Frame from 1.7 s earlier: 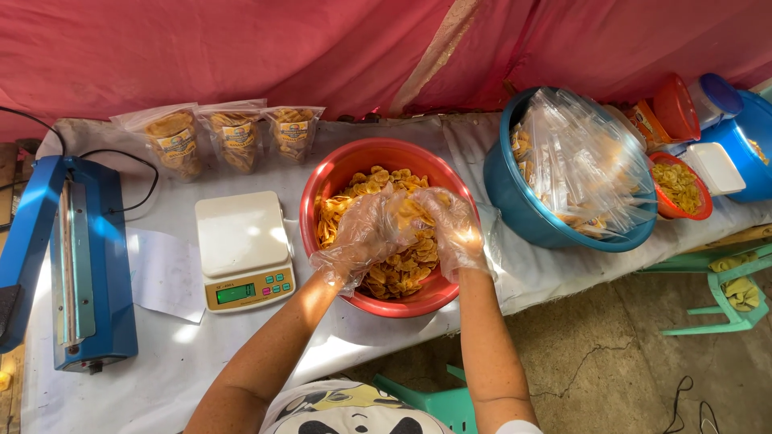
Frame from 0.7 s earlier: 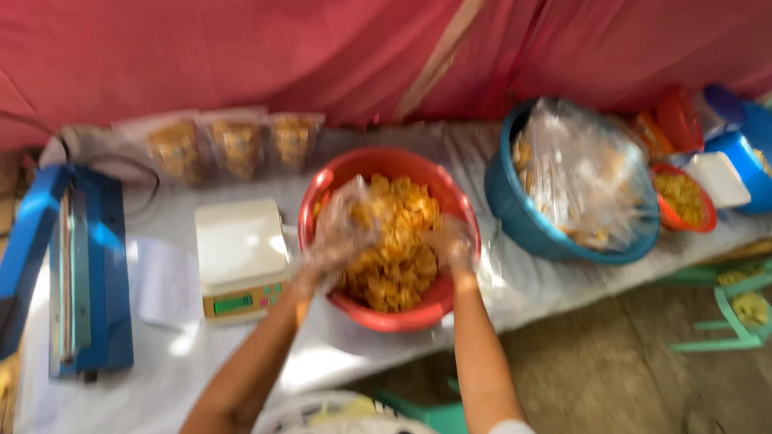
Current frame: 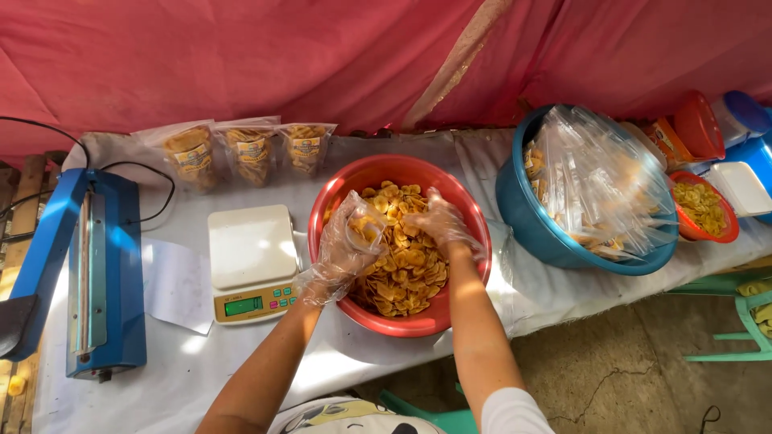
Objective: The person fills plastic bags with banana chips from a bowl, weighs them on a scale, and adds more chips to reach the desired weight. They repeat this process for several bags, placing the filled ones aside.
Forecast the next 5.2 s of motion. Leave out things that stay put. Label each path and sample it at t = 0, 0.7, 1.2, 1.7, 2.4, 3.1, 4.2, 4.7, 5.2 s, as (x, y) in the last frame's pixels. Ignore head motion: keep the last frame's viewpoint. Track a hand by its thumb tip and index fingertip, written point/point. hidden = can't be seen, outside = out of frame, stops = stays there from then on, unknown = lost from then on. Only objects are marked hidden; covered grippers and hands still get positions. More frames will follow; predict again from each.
clear labeled plastic pouch of banana chips: (363, 229) (390, 231) (404, 232) (374, 248) (394, 237) (411, 236) (401, 242) stops
left hand: (386, 250)/(357, 199) (407, 256)/(386, 200) (417, 257)/(403, 207) (390, 267)/(368, 212) (413, 266)/(393, 211) (427, 264)/(415, 212) (415, 277)/(398, 212) (408, 281)/(400, 214) (402, 276)/(397, 216)
right hand: (408, 219)/(430, 189) (449, 224)/(449, 221) (428, 222)/(426, 206) (401, 270)/(391, 224) (449, 231)/(450, 214) (432, 229)/(432, 224) (416, 237)/(419, 230) (407, 256)/(407, 247) (420, 245)/(424, 240)

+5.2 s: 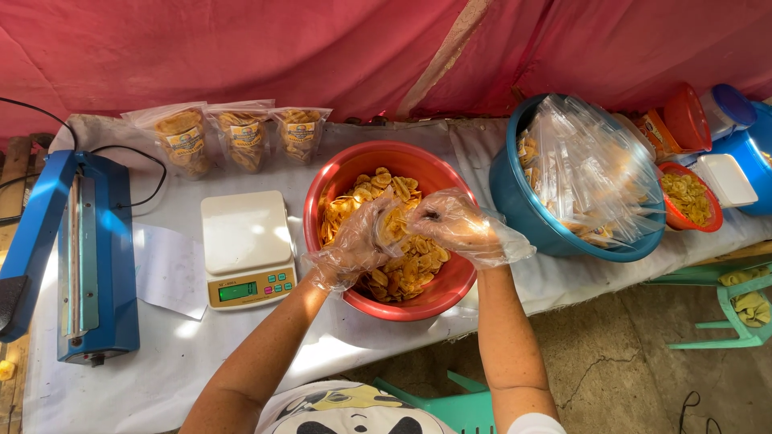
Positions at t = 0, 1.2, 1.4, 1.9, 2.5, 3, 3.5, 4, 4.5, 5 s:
clear labeled plastic pouch of banana chips: (390, 225) (371, 217) (382, 214) (385, 215) (385, 221) (383, 219) (378, 207) (383, 209) (319, 277) (283, 319)
left hand: (395, 260)/(389, 200) (388, 248)/(364, 179) (401, 252)/(377, 180) (398, 255)/(381, 179) (399, 260)/(382, 187) (384, 258)/(379, 180) (365, 213)/(364, 216) (360, 214)/(357, 208) (284, 295)/(285, 283) (258, 337)/(256, 324)
right hand: (412, 227)/(417, 223) (411, 222)/(410, 218) (437, 203)/(432, 190) (410, 208)/(402, 199) (403, 219)/(393, 205) (401, 215)/(387, 194) (403, 204)/(399, 203) (407, 213)/(404, 212) (349, 279)/(354, 269) (311, 320)/(308, 311)

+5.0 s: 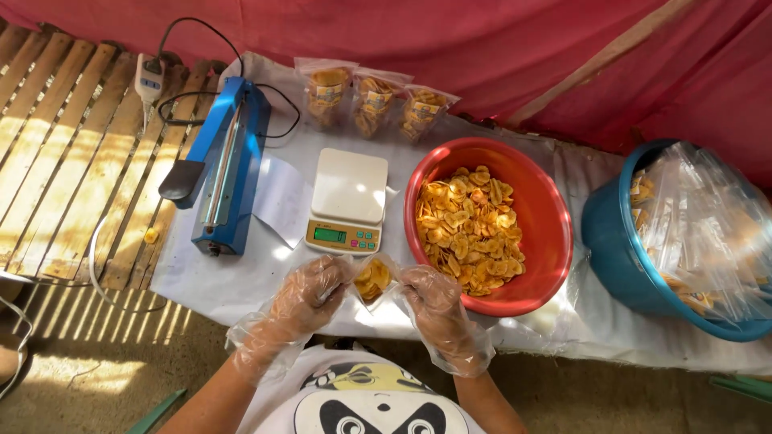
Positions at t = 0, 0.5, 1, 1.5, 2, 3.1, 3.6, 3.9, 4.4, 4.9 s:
clear labeled plastic pouch of banana chips: (373, 280) (372, 279) (392, 239) (457, 201) (466, 196) (491, 218) stops
left hand: (346, 287)/(349, 275) (342, 285)/(346, 271) (343, 226)/(349, 225) (393, 241)/(398, 230) (395, 237)/(398, 226) (441, 228)/(440, 214) (436, 228)/(435, 210) (438, 227)/(429, 201) (440, 230)/(442, 201) (437, 226)/(439, 202)
right hand: (397, 291)/(398, 281) (396, 289)/(394, 273) (430, 235)/(426, 237) (511, 195)/(510, 179) (517, 195)/(513, 186) (520, 256)/(518, 248) (520, 253)/(518, 248) (520, 255)/(518, 246) (518, 255)/(514, 250) (511, 248)/(509, 242)

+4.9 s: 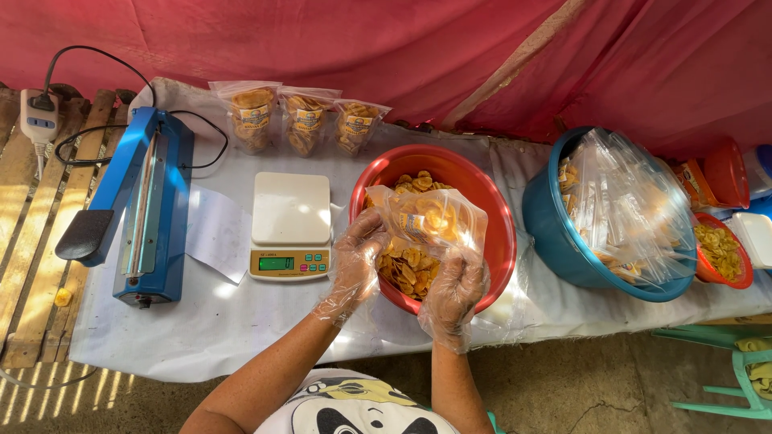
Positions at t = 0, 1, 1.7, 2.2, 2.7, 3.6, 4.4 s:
clear labeled plastic pouch of banana chips: (427, 221) (441, 223) (465, 223) (461, 227) (462, 231) (452, 234) (323, 297)
left hand: (383, 237)/(382, 213) (419, 251)/(395, 198) (399, 235)/(411, 199) (403, 240)/(406, 234) (396, 230)/(399, 226) (389, 240)/(406, 242) (323, 332)/(321, 277)
right hand: (453, 250)/(451, 244) (478, 240)/(477, 240) (512, 233)/(514, 239) (511, 243)/(510, 246) (506, 248)/(510, 244) (499, 246)/(503, 245) (343, 312)/(339, 287)

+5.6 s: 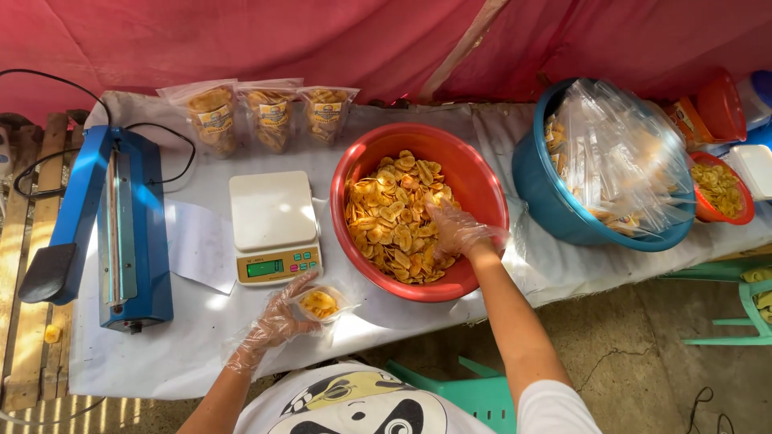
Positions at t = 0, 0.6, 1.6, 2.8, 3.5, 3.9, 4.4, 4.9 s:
clear labeled plastic pouch of banana chips: (320, 303) (311, 254) (415, 186) (422, 201) (420, 200) (420, 196) (416, 199) (415, 190)
left hand: (322, 331)/(319, 270) (335, 278)/(332, 241) (397, 218)/(402, 189) (397, 227)/(401, 202) (399, 227)/(404, 202) (400, 226)/(404, 199) (401, 228)/(401, 198) (417, 219)/(430, 172)
right hand: (439, 256)/(429, 201) (428, 223)/(422, 190) (444, 222)/(442, 211) (492, 199)/(478, 196) (467, 191)/(470, 194) (459, 187)/(458, 178) (424, 217)/(418, 198) (433, 208)/(423, 203)

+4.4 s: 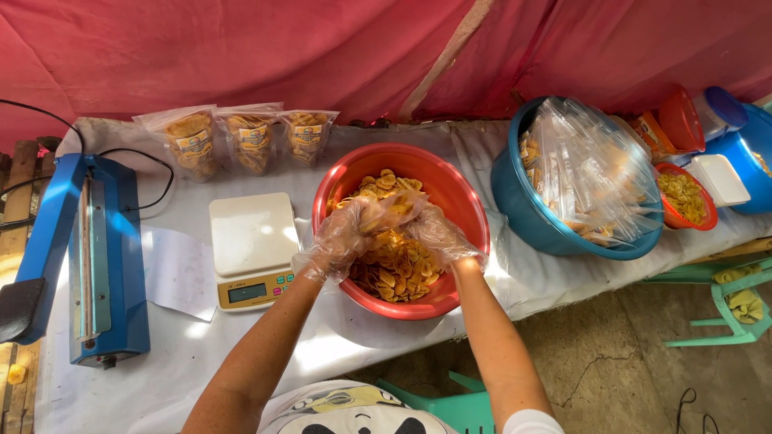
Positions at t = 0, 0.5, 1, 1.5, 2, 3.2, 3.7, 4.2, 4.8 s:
clear labeled plastic pouch of banana chips: (386, 212) (383, 204) (388, 201) (389, 202) (375, 194) (376, 207) (305, 167) (237, 198) (205, 211)
left hand: (373, 242)/(371, 213) (386, 232)/(396, 185) (381, 233)/(382, 209) (375, 237)/(377, 207) (372, 235)/(377, 197) (378, 243)/(384, 214) (309, 197)/(304, 159) (249, 224)/(239, 191) (227, 235)/(205, 205)
right hand: (394, 230)/(387, 211) (403, 221)/(393, 216) (417, 249)/(413, 244) (428, 193)/(422, 179) (420, 208)/(420, 176) (414, 186)/(413, 172) (410, 210)/(412, 193) (369, 247)/(368, 235) (291, 307)/(273, 282)

